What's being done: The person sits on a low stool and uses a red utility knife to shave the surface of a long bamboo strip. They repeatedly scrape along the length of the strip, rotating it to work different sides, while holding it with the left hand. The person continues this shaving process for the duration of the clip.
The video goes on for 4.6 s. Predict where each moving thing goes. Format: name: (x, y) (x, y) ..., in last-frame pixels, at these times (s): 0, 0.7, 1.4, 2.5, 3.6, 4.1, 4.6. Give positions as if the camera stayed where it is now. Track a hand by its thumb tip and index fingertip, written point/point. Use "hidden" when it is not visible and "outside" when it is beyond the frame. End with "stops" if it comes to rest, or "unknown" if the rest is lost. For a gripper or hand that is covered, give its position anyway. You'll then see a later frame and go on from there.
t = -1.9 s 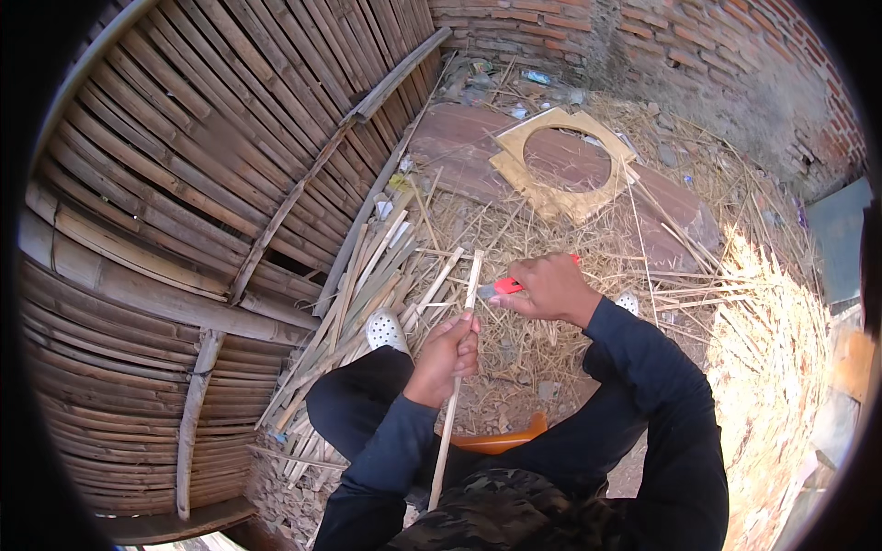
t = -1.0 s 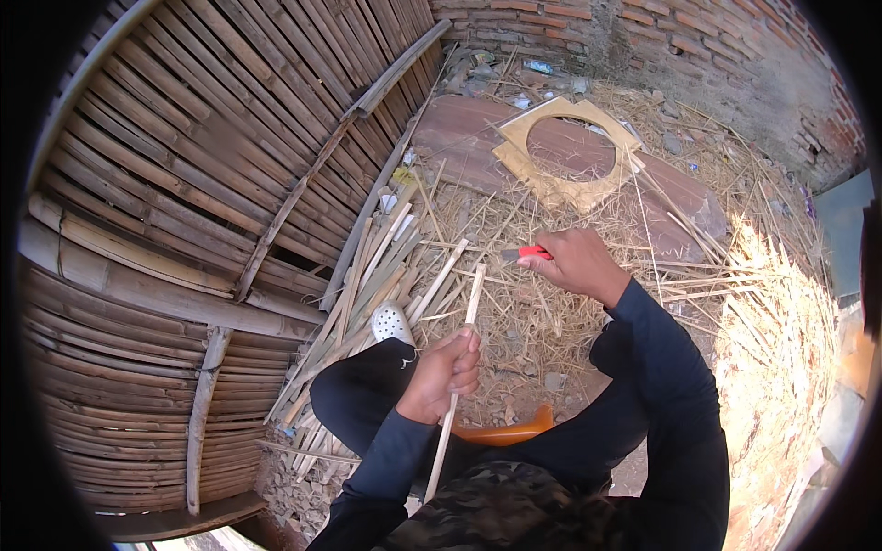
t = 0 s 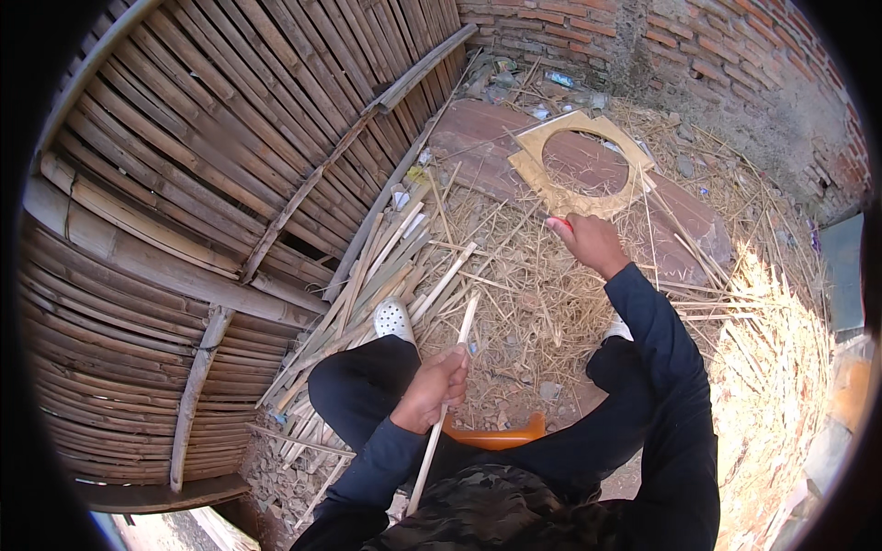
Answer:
long bamboo strip: (444, 405) (463, 426) (489, 359) (483, 319) (478, 321) (468, 308) (470, 308)
red utility knife: (564, 223) (562, 214) (560, 201) (508, 305) (505, 295) (514, 260) (490, 331)
left hand: (461, 349)/(464, 365) (484, 390)/(481, 411) (482, 384)/(501, 383) (460, 372)/(469, 400) (464, 395)/(470, 418) (456, 391)/(458, 414) (447, 392)/(451, 415)
right hand: (550, 226)/(573, 233) (617, 179)/(626, 206) (533, 200)/(542, 226) (483, 324)/(521, 308) (481, 317)/(517, 297) (496, 260)/(538, 252) (470, 358)/(504, 320)

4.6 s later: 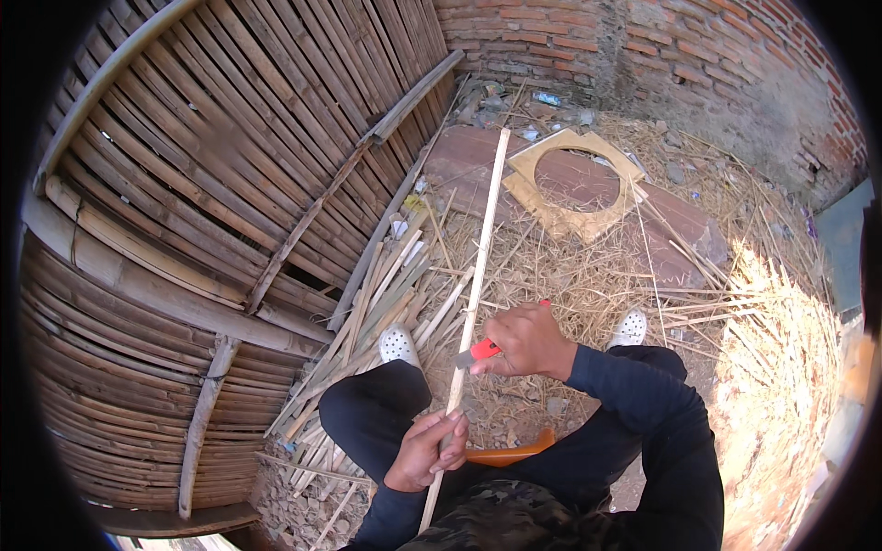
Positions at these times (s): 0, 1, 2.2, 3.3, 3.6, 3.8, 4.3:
long bamboo strip: (469, 328) (510, 366) (475, 335) (511, 364) (508, 362) (492, 383) (491, 338)
red utility knife: (489, 349) hidden (493, 355) (580, 203) (582, 211) (576, 216) (557, 230)
left hand: (452, 409)/(457, 431) (462, 472)/(460, 493) (459, 416)/(472, 424) (479, 457)/(482, 470) (471, 458)/(473, 476) (430, 490)/(435, 508) (456, 445)/(463, 466)
right hand: (471, 375)/(502, 337) (641, 181)/(644, 207) (478, 361)/(514, 336) (561, 203)/(585, 207) (568, 214)/(591, 212) (632, 174)/(638, 199) (540, 237)/(564, 236)

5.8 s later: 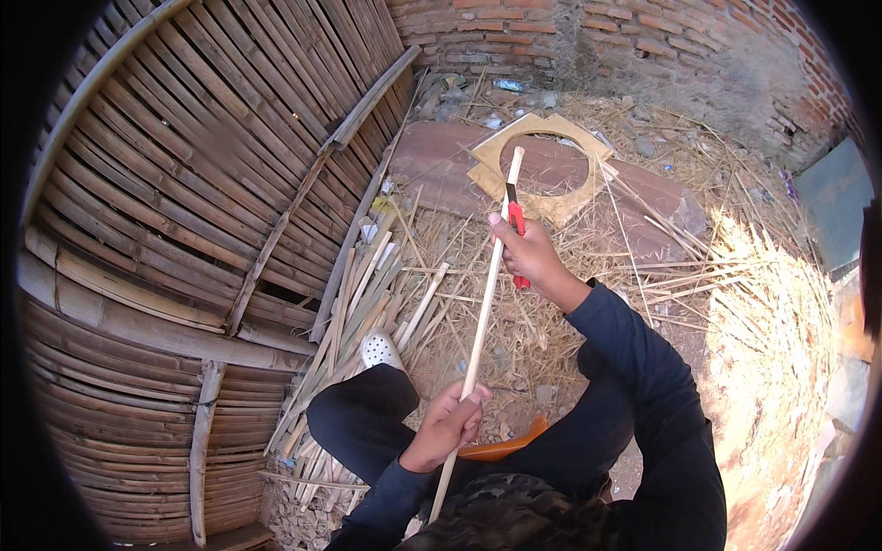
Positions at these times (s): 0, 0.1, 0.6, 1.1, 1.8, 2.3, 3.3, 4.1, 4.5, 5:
long bamboo strip: (482, 328) (466, 325) (468, 326) (463, 339) (473, 365) (427, 360) (452, 334) (535, 361) (421, 338) (445, 315)
red utility knife: (517, 226) (505, 245) (496, 252) (495, 236) (521, 204) (539, 199) (487, 253) (528, 225) (546, 212) (471, 311)
left hand: (476, 391)/(488, 394) (467, 382)/(477, 383) (465, 384)/(480, 394) (465, 399)/(475, 407) (468, 440)/(473, 451) (426, 432)/(437, 448) (450, 404)/(456, 423) (484, 483)/(475, 502) (420, 406)/(427, 431) (440, 376)/(459, 390)
right hand: (493, 218)/(499, 243) (479, 248)/(501, 254) (472, 267)/(512, 259) (464, 258)/(502, 256) (498, 209)/(526, 207) (521, 194)/(546, 214) (462, 277)/(502, 258) (575, 157)/(585, 175) (520, 211)/(544, 228) (453, 339)/(485, 301)

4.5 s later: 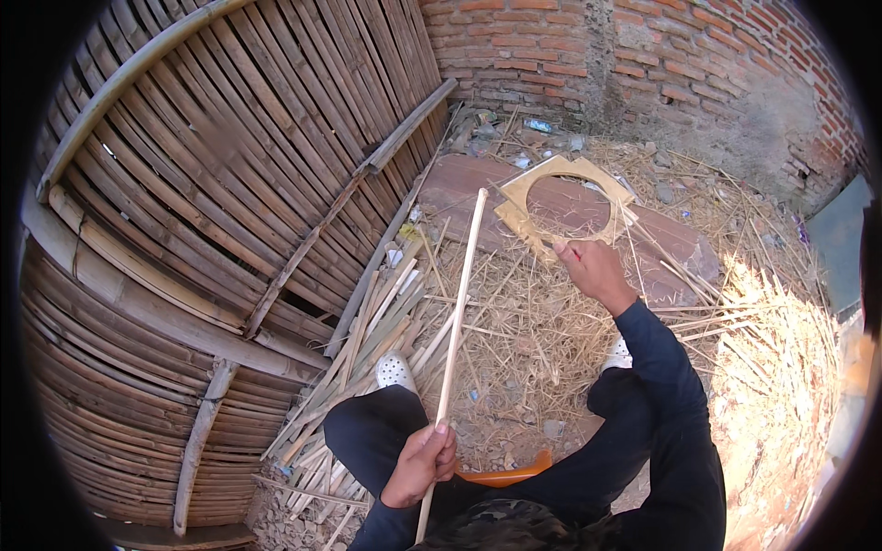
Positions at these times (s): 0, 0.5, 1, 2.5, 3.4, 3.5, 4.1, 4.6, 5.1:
long bamboo strip: (452, 358) (478, 338) (478, 348) (480, 405) (497, 384) (496, 387) (455, 355) (521, 344) (498, 349)
red utility knife: (576, 252) (502, 337) (500, 339) (553, 251) (552, 260) (546, 263) (596, 269) (571, 244) (520, 338)
left hand: (443, 422)/(447, 446) (468, 394)/(484, 409) (477, 407)/(486, 415) (462, 477)/(465, 495) (474, 463)/(479, 481) (478, 466)/(480, 484) (444, 423)/(453, 448) (490, 420)/(511, 430) (487, 420)/(483, 389)
right hand: (554, 249)/(573, 267) (483, 361)/(515, 329) (480, 368)/(515, 334) (584, 242)/(601, 254) (541, 264)/(563, 260) (550, 252)/(570, 256) (580, 266)/(592, 283) (546, 239)/(543, 258) (504, 346)/(533, 334)

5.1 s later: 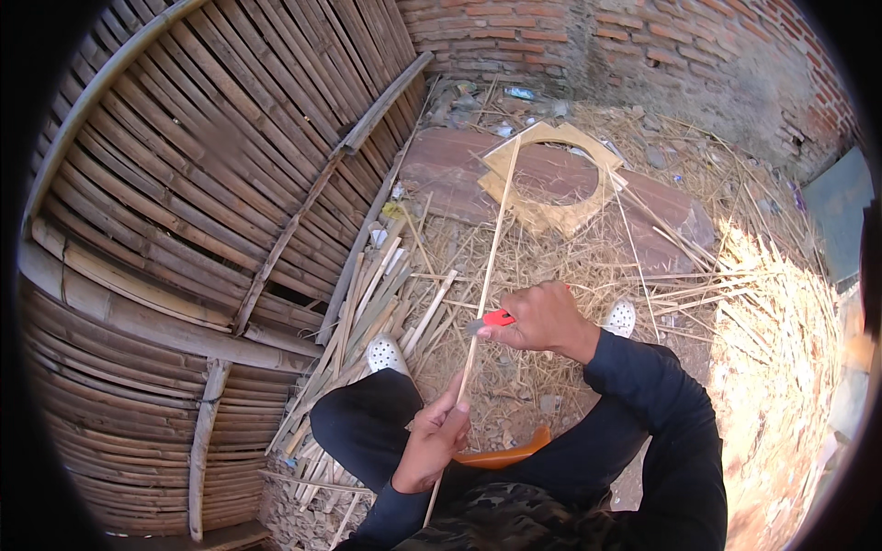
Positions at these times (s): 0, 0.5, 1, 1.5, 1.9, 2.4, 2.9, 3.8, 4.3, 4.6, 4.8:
long bamboo strip: (477, 331) (473, 336) (480, 353) (460, 354) (466, 337) (476, 350) (467, 343) (509, 363) (447, 353) (452, 342) (450, 343)
red utility knife: (499, 318) (502, 282) (519, 245) (564, 230) (492, 336) (506, 270) (499, 282) (571, 207) (509, 293) (491, 302) (476, 331)
left hand: (469, 407)/(464, 373) (469, 425)/(458, 385) (467, 447)/(457, 410) (449, 451)/(450, 421) (451, 436)/(445, 401) (457, 445)/(451, 413) (456, 441)/(449, 408) (472, 481)/(470, 447) (441, 442)/(433, 410) stops
right hand: (481, 328)/(514, 312) (485, 290)/(522, 280) (499, 260)/(529, 261) (545, 226)/(565, 245) (474, 358)/(513, 333) (480, 301)/(517, 294) (479, 296)/(514, 286) (554, 203)/(580, 210) (494, 304)/(528, 300) (466, 332)/(499, 315) (459, 347)/(492, 325)

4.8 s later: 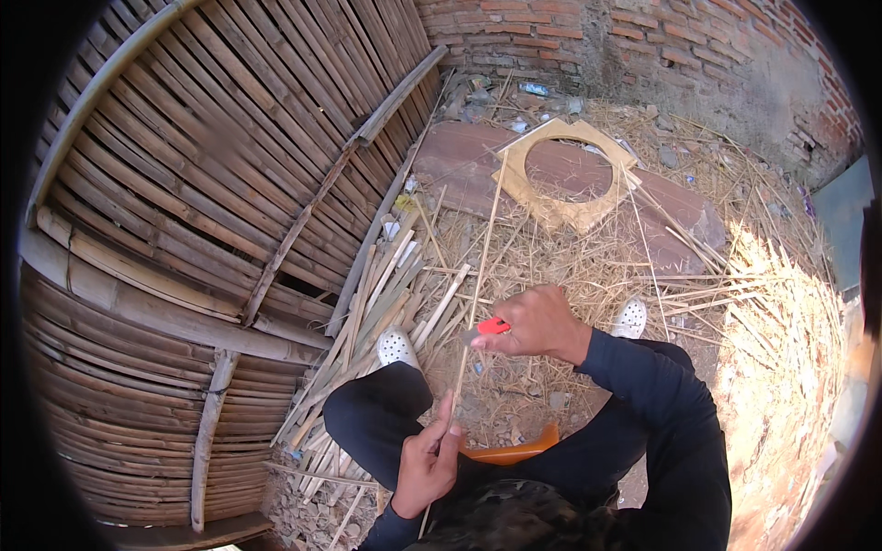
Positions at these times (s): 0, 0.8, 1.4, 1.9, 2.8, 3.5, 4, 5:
long bamboo strip: (469, 337) (479, 311) (480, 317) (520, 313) (482, 320) (487, 332) (516, 355) (473, 335)
red utility knife: (495, 325) (502, 307) (519, 262) (504, 302) (509, 301) (511, 306) (581, 199) (507, 301)
left hand: (454, 432)/(448, 398) (464, 412)/(453, 374) (463, 417)/(455, 381) (486, 439)/(482, 398) (467, 426)/(458, 386) (468, 444)/(462, 410) (471, 485)/(469, 457) (457, 433)/(458, 398)
right hand: (478, 341)/(510, 320) (479, 328)/(513, 308) (489, 290)/(523, 279) (490, 303)/(525, 292) (488, 325)/(531, 304) (499, 305)/(536, 288) (558, 205)/(586, 209) (481, 342)/(522, 320)

